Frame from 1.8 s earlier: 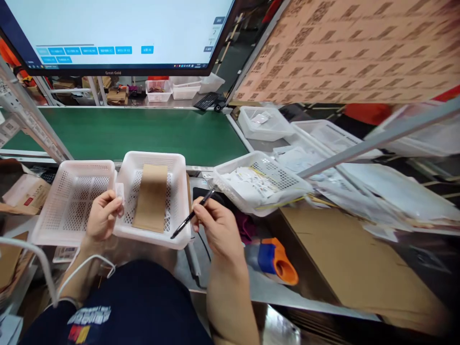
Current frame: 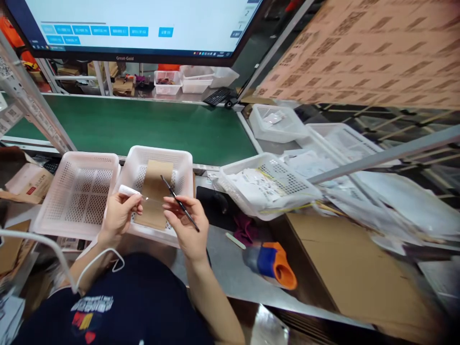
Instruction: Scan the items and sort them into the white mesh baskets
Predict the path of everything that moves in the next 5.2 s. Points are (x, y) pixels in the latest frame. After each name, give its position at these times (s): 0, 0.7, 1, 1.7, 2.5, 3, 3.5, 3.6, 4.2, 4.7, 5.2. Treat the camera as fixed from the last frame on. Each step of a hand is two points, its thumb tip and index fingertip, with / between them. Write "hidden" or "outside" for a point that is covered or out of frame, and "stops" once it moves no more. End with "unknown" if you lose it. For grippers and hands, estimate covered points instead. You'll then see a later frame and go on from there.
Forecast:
thin black brush: (180, 203) (203, 209) (173, 206) (198, 197) (169, 197) (171, 207) (221, 209) (234, 214) (175, 210) (214, 209) (204, 206)
small clear plastic bag with white label: (132, 194) (145, 210) (153, 216) (166, 212) (155, 213) (159, 216) (145, 208) (147, 210) (155, 221) (157, 216) (155, 216)
left hand: (146, 195)/(139, 199) (145, 200)/(144, 206) (160, 215)/(158, 222) (164, 218)/(161, 225) (161, 213)/(160, 215) (159, 203)/(160, 202) (154, 203)/(151, 208) (155, 205)/(152, 211) (160, 217)/(153, 222) (157, 214)/(154, 218) (157, 214)/(155, 218)
right hand: (165, 208)/(175, 200) (193, 204)/(193, 201) (153, 217)/(164, 202) (177, 197)/(188, 194) (158, 213)/(160, 198) (158, 210)/(163, 205) (217, 205)/(208, 199) (229, 209)/(216, 204) (156, 215)/(161, 206) (205, 208)/(194, 206) (196, 200)/(190, 204)

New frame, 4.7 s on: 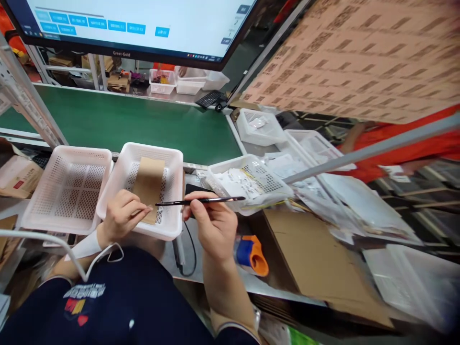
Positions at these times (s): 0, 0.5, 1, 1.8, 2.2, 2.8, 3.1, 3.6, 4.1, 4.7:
thin black brush: (201, 200) (192, 198) (188, 201) (189, 210) (186, 210) (184, 204) (181, 199) (174, 198) (167, 196) (154, 185)
small clear plastic bag with white label: (149, 208) (147, 208) (145, 208) (145, 208) (148, 211) (151, 211) (148, 210) (149, 211) (152, 212) (143, 216)
right hand: (192, 199)/(183, 198) (185, 192)/(180, 196) (180, 195)/(176, 199) (176, 204)/(174, 206) (172, 205)/(171, 207) (172, 199)/(171, 203) (169, 195)/(169, 199) (160, 196)/(161, 202) (154, 194)/(159, 203) (145, 200)/(151, 200)

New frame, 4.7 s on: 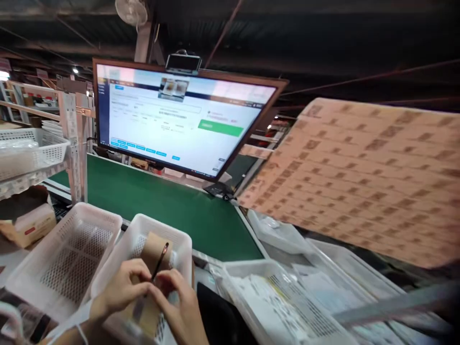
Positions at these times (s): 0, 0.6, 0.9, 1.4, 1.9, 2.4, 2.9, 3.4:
thin black brush: (158, 267) (155, 269) (159, 266) (155, 243) (161, 247) (161, 250) (157, 260) (156, 256)
small clear plastic bag with white label: (140, 307) (142, 286) (145, 282) (147, 272) (147, 280) (148, 286) (155, 290) (146, 290)
left hand: (154, 287)/(149, 289) (150, 280)/(148, 281) (147, 276)/(146, 281) (149, 259)/(149, 262) (154, 259)/(154, 260) (153, 260)/(152, 267) (153, 265)/(152, 270) (149, 261)/(154, 257)
right hand: (147, 283)/(152, 286) (148, 270)/(149, 282) (152, 269)/(153, 278) (150, 265)/(152, 248) (156, 266)/(149, 268) (159, 266)/(155, 270) stops

